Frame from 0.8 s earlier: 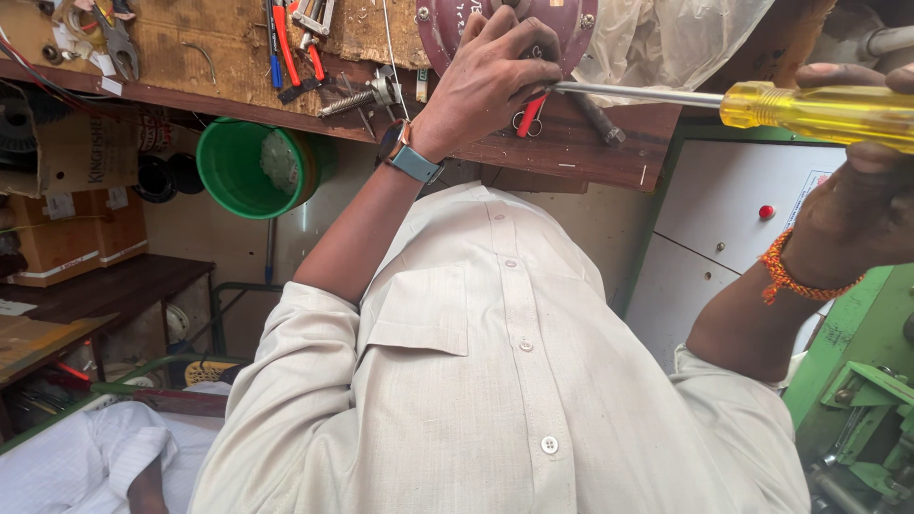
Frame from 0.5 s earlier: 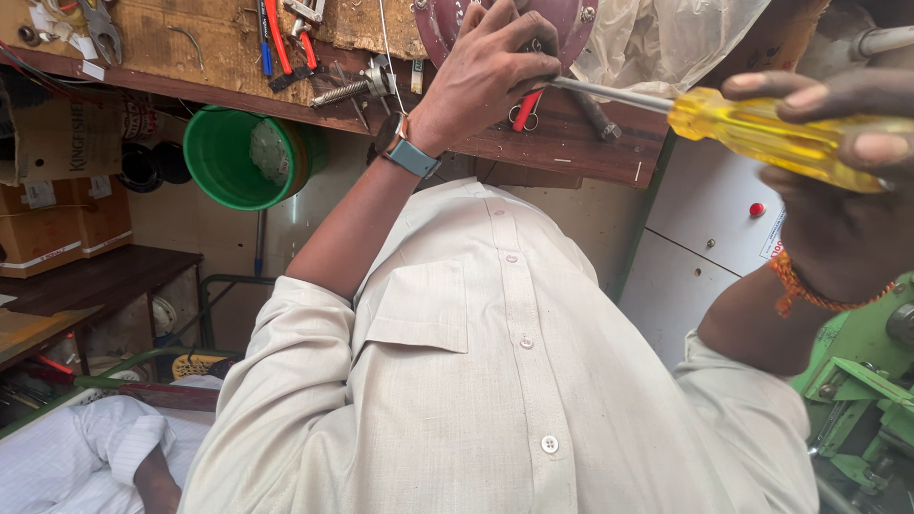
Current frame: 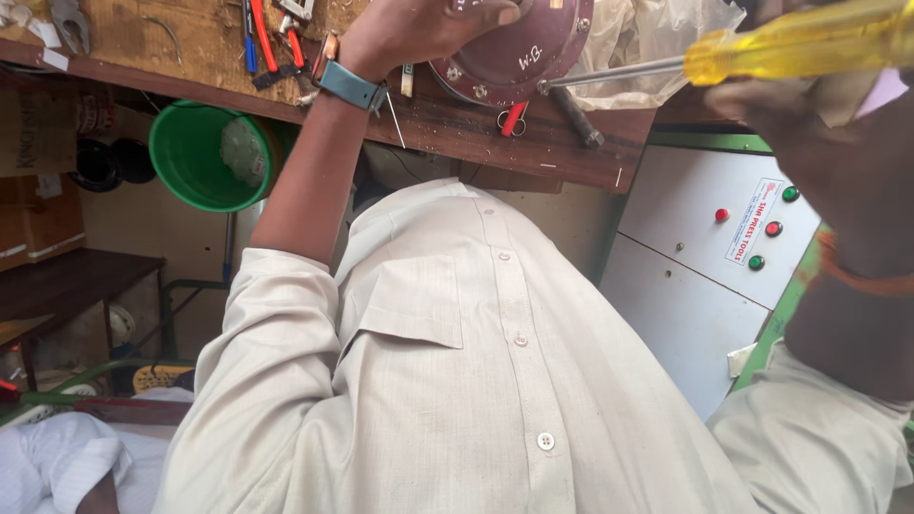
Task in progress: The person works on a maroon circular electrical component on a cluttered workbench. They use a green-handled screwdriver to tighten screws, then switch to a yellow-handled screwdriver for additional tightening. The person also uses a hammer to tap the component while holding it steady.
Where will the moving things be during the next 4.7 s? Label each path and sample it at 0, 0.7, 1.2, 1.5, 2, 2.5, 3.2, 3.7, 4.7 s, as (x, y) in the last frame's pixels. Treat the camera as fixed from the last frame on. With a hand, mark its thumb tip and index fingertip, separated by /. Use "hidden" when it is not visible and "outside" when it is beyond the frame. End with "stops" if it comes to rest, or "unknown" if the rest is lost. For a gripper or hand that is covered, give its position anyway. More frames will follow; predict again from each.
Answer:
yellow-handled screwdriver: (728, 57) (720, 108) (743, 91) (736, 99) (665, 119) (662, 83) (657, 123) (671, 80) (690, 109)
maroon circular motor housing: (507, 26) (512, 30) (511, 42) (516, 48) (512, 43) (501, 22) (497, 34) (499, 14) (494, 42)
left hand: (496, 18)/(495, 7) (535, 23)/outside (536, 31)/outside (543, 35)/(555, 18) (525, 36)/(547, 16) (511, 33)/(540, 1) (526, 31)/(521, 10) (503, 23)/outside (537, 44)/(527, 11)
right hand: (732, 96)/(776, 55) (750, 133)/(779, 84) (760, 117)/(806, 84) (757, 125)/(805, 91) (740, 213)/(709, 199) (770, 176)/(787, 179) (854, 182)/(799, 120) (816, 64)/(683, 109) (858, 87)/(815, 107)

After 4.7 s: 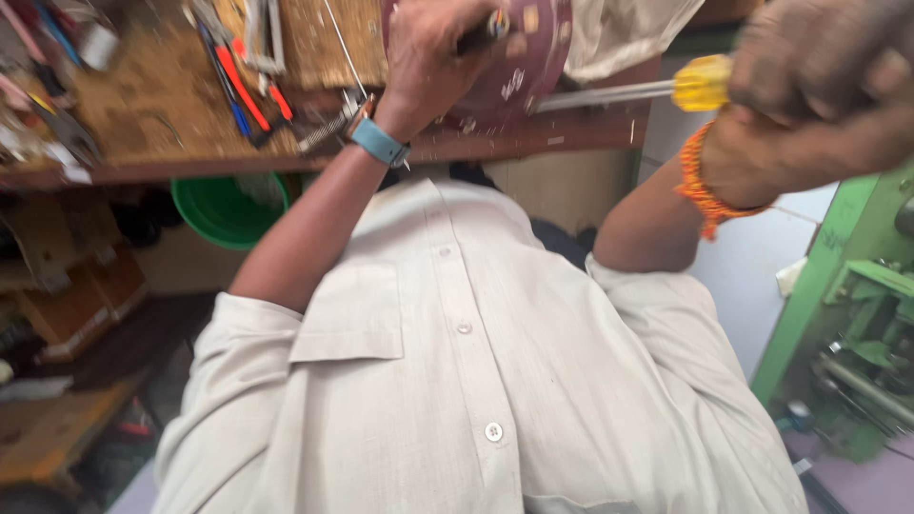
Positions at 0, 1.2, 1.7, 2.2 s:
yellow-handled screwdriver: (700, 84) (671, 191) (619, 173) (606, 170)
left hand: (522, 40)/(504, 10) (501, 41)/(490, 17) unknown
right hand: (889, 42)/(843, 59) (740, 253)/(768, 257) (763, 342)/(771, 270) (814, 258)/(718, 222)

